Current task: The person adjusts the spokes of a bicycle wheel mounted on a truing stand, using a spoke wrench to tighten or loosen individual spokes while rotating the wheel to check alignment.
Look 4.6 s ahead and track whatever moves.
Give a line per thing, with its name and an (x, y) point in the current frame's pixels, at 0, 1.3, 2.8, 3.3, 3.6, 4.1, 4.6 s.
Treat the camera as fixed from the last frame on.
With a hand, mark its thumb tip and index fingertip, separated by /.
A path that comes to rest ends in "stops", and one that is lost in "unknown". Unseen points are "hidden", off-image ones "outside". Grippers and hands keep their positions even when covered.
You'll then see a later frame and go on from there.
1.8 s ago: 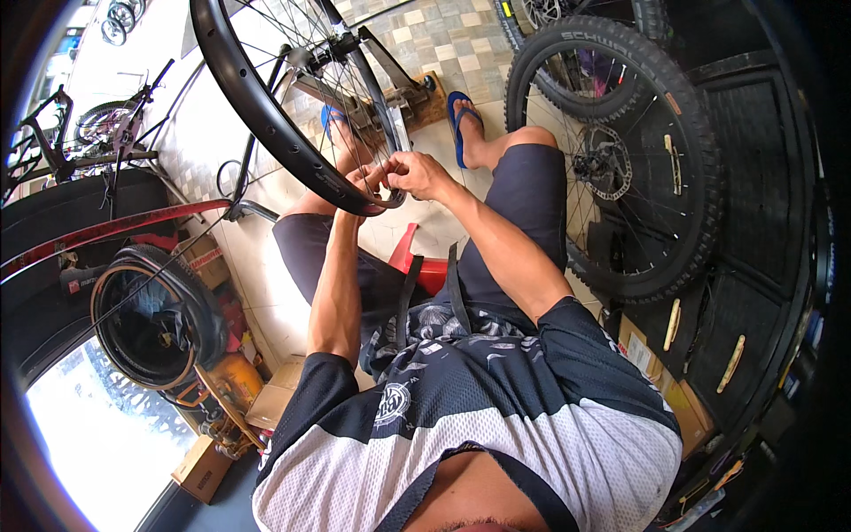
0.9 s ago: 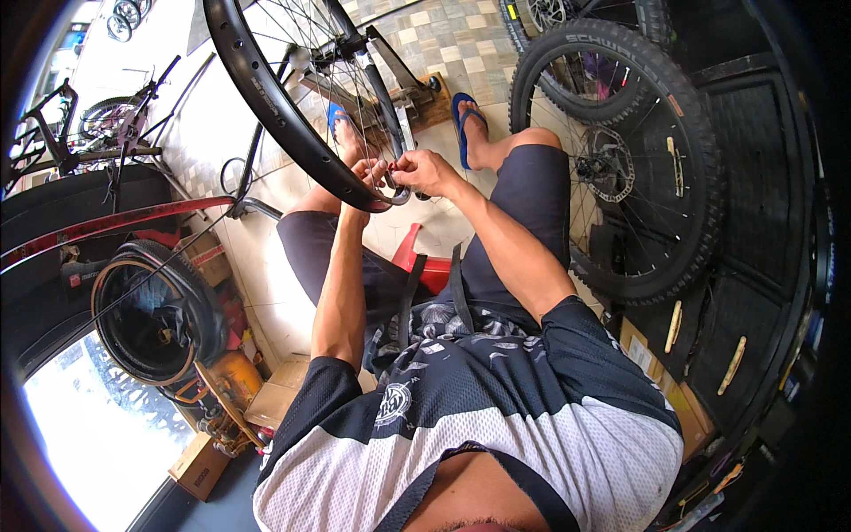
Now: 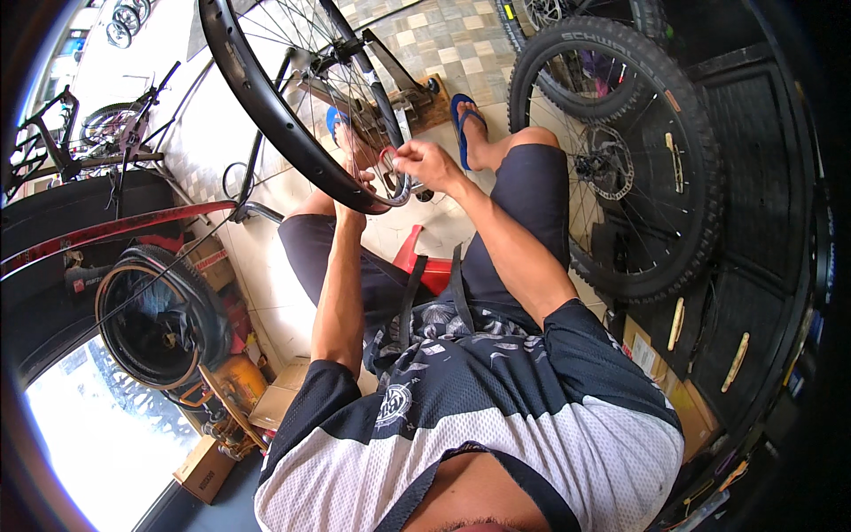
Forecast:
left hand: (353, 157)/(366, 176) (384, 162)/(381, 174) (382, 160)/(381, 170) (375, 158)/(374, 164) (381, 165)/(379, 164) (381, 166)/(382, 170) (385, 165)/(377, 178)
right hand: (396, 163)/(396, 161) (394, 176)/(395, 171) (395, 175)/(392, 172) (398, 171)/(407, 169) (390, 181)/(397, 176) stops

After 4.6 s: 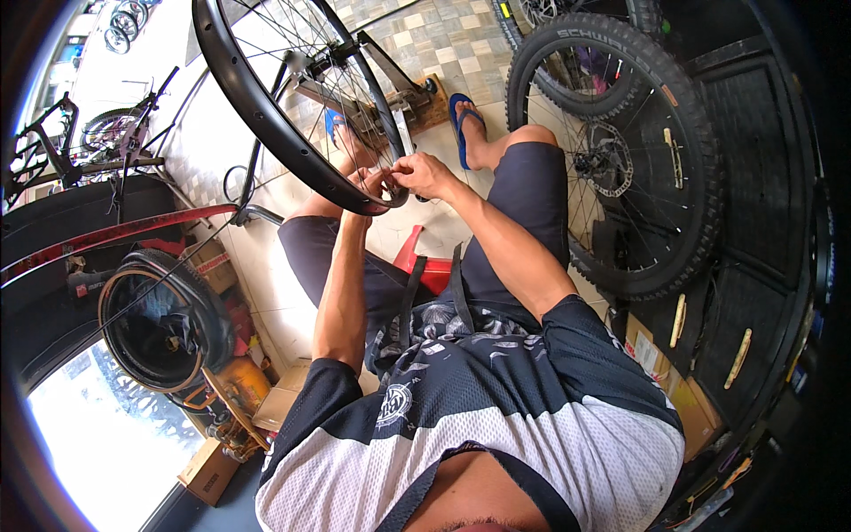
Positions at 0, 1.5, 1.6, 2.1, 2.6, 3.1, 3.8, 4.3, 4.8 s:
left hand: (384, 166)/(376, 179) (383, 166)/(381, 179) (386, 165)/(381, 181) (376, 155)/(374, 169) (356, 155)/(361, 165) (371, 161)/(373, 175) (383, 163)/(378, 174) (365, 157)/(368, 164) (372, 164)/(379, 169)
right hand: (391, 179)/(391, 175) (391, 178)/(390, 173) (394, 176)/(390, 172) (392, 166)/(394, 166) (394, 172)/(401, 170) (389, 175)/(392, 173) (391, 176)/(389, 176) (399, 164)/(409, 164) (384, 184)/(390, 176)

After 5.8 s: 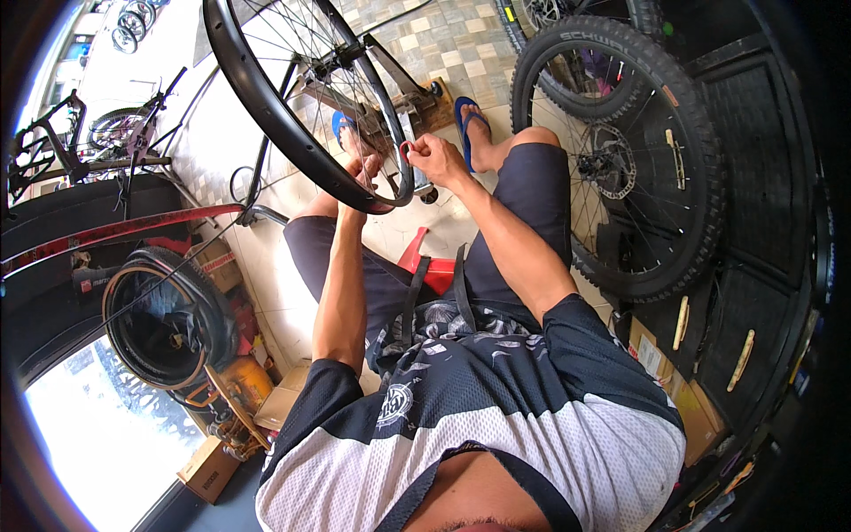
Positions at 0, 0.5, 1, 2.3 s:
small red spoke wrench: (407, 149) (397, 169) stops
left hand: (373, 155)/(377, 161) (357, 156)/(364, 162) (385, 168)/(389, 178) (363, 159)/(369, 163)
right hand: (408, 157)/(416, 154) (394, 179)/(401, 175) stops

